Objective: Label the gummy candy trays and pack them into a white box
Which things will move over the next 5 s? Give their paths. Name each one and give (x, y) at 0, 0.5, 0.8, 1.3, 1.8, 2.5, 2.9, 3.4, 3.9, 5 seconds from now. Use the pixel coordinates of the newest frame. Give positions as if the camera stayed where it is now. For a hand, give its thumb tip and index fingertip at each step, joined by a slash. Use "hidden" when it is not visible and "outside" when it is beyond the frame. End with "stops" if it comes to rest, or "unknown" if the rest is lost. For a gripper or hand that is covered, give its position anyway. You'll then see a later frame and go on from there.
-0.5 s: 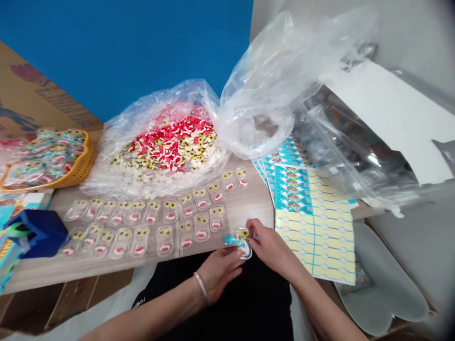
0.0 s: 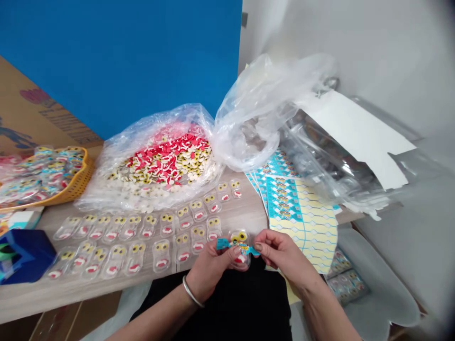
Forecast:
clear gummy candy tray: (240, 250) (242, 253) (227, 229) (233, 225) (222, 228) (221, 218) (204, 221) hidden hidden hidden
yellow sheet of blue labels: (302, 225) (302, 225) (302, 225) (302, 225) (302, 225) (302, 225) (302, 225) (302, 225) (302, 225) (292, 215)
blue printed label: (238, 247) (236, 249) (220, 228) (229, 226) (220, 231) (221, 216) (203, 220) hidden hidden hidden
left hand: (244, 249)/(243, 255) (241, 258)/(247, 260) (231, 228)/(227, 227) (220, 222)/(220, 227) (225, 229)/(221, 226) (204, 222)/(210, 222) (199, 220)/(200, 222) outside unknown
right hand: (255, 244)/(257, 251) (237, 252)/(238, 246) (234, 224)/(231, 222) (237, 223)/(236, 226) (225, 228)/(224, 231) (218, 217)/(218, 217) (206, 222)/(209, 219) unknown

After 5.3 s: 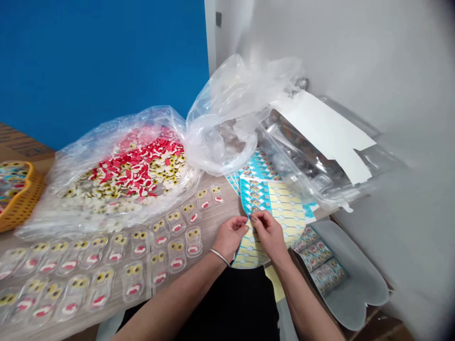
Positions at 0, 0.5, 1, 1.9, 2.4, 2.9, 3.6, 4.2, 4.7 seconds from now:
yellow sheet of blue labels: (270, 220) (268, 214) (272, 215) (273, 229) (270, 226) (274, 228) (279, 227) (282, 226) (276, 228)
left hand: (253, 227)/(250, 223) (248, 226)/(248, 220) (244, 227)/(253, 222) (251, 211)/(245, 216) (253, 214)/(247, 218) (256, 215)/(248, 219) (262, 221)/(257, 224) (264, 219)/(258, 226) (252, 214)/(250, 215)
right hand: (254, 218)/(252, 218) (252, 211)/(250, 216) (253, 205)/(252, 212) (253, 221)/(252, 223) (255, 221)/(253, 225) (255, 222)/(253, 224) (262, 224)/(261, 228) (263, 224)/(261, 228) (283, 221)/(282, 225)

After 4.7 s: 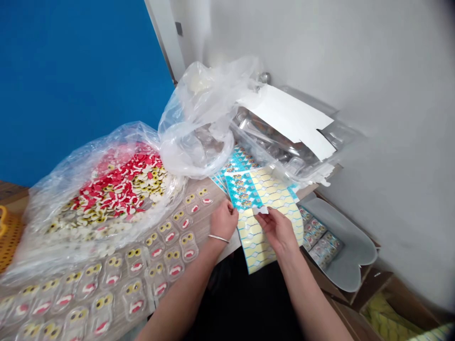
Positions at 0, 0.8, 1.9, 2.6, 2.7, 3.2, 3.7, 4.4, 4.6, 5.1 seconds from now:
clear gummy candy tray: (188, 247) (188, 247) (188, 247) (203, 251) (207, 257) (207, 278) (207, 266) (203, 246) (206, 247) (200, 253)
yellow sheet of blue labels: (264, 216) (275, 212) stops
blue printed label: (260, 210) (199, 231) (195, 249) (202, 248) (207, 256) (202, 279) (203, 263) (198, 249) (204, 247) (200, 255)
left hand: (239, 208)/(237, 209) (190, 240)/(193, 243) (190, 249)/(188, 252) (195, 250)/(197, 252) (197, 262)/(198, 262) (204, 274)/(209, 278) (201, 265)/(208, 268) (199, 246)/(197, 244) (192, 247)/(194, 247) (193, 249)/(196, 250)
right hand: (266, 208)/(267, 211) (203, 254)/(194, 247) (200, 242)/(202, 244) (210, 242)/(202, 236) (215, 246)/(207, 241) (214, 268)/(208, 260) (213, 257)/(221, 262) (207, 241)/(209, 241) (209, 241)/(212, 245) (201, 247)/(202, 251)

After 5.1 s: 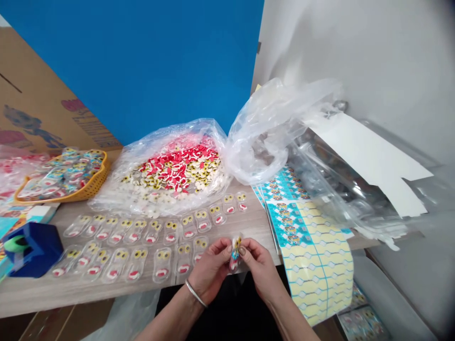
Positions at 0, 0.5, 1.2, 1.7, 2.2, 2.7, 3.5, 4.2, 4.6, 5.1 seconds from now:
clear gummy candy tray: (242, 202) (242, 202) (242, 202) (242, 202) (242, 202) (242, 202) (242, 202) (242, 202) (241, 207) (245, 230)
yellow sheet of blue labels: (315, 253) (315, 253) (315, 253) (309, 261) (315, 262) (307, 266) (302, 269) (303, 259) stops
blue printed label: hidden hidden hidden hidden hidden (290, 241) (309, 237) (225, 211) (217, 206) (240, 233)
left hand: (232, 246)/(231, 248) (165, 232)/(161, 229) (272, 200)/(267, 196) (285, 257)/(276, 243) (292, 250)/(286, 249) (292, 253)/(287, 247) (283, 254)/(287, 252) (223, 210)/(222, 214) (216, 205)/(215, 210) (241, 234)/(240, 236)
right hand: (239, 248)/(236, 252) (237, 247)/(236, 242) (292, 238)/(289, 233) (292, 248)/(291, 239) (293, 251)/(288, 242) (289, 248)/(280, 241) (319, 236)/(313, 241) (238, 214)/(233, 213) (243, 206)/(238, 199) (255, 230)/(252, 219)

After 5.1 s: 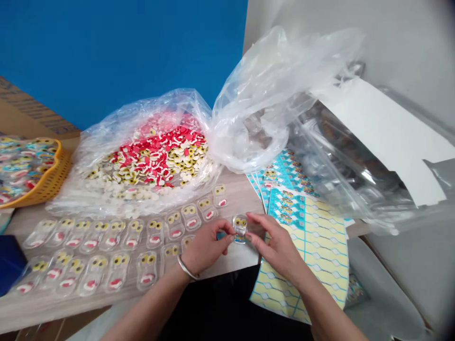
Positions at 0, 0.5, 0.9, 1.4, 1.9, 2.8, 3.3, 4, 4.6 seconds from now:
clear gummy candy tray: (240, 228) (240, 229) (241, 228) (230, 255) (213, 287) (249, 247) (250, 250) (269, 179) (260, 183)
yellow sheet of blue labels: (304, 251) (304, 251) (304, 251) (304, 251) (304, 251) (304, 251) (304, 251) (304, 251) (303, 265)
blue printed label: (235, 234) (241, 230) (241, 229) (227, 255) (210, 287) (242, 248) (250, 252) hidden hidden
left hand: (236, 236)/(234, 238) (234, 229)/(236, 223) (232, 225)/(234, 221) (221, 278)/(214, 279) (213, 285)/(212, 288) (252, 248)/(242, 241) (253, 246)/(248, 235) (275, 228)/(274, 218) (283, 237)/(279, 234)
right hand: (252, 231)/(248, 217) (251, 230)/(249, 233) (250, 228)/(248, 218) (242, 252)/(234, 243) (225, 280)/(225, 266) (259, 248)/(255, 247) (255, 249)/(252, 250) (283, 177)/(282, 178) (283, 231)/(277, 227)

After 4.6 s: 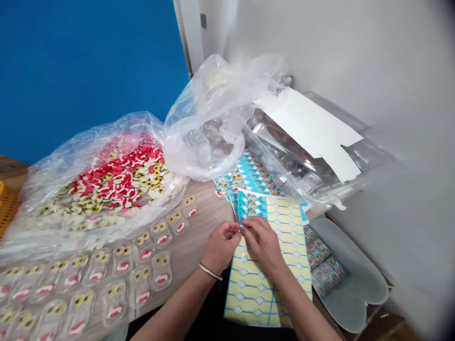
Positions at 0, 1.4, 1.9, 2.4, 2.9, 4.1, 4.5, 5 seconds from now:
yellow sheet of blue labels: (269, 256) (260, 261) (259, 262) (261, 258) (262, 263) (256, 266) (259, 253) (239, 248)
blue printed label: hidden hidden hidden (243, 223) (245, 223) (241, 226) (260, 220) (207, 247)
left hand: (245, 233)/(243, 232) (242, 234)/(239, 231) (237, 234)/(234, 228) (239, 235)/(232, 225) (238, 233)/(234, 227) (226, 238)/(228, 227) (234, 240)/(240, 232) (198, 251)/(203, 255)
right hand: (245, 228)/(240, 225) (242, 229)/(237, 230) (248, 226)/(247, 235) (333, 200)/(330, 196) (341, 202)/(340, 198) (241, 226)/(241, 230) (263, 223)/(262, 226) (205, 269)/(197, 264)

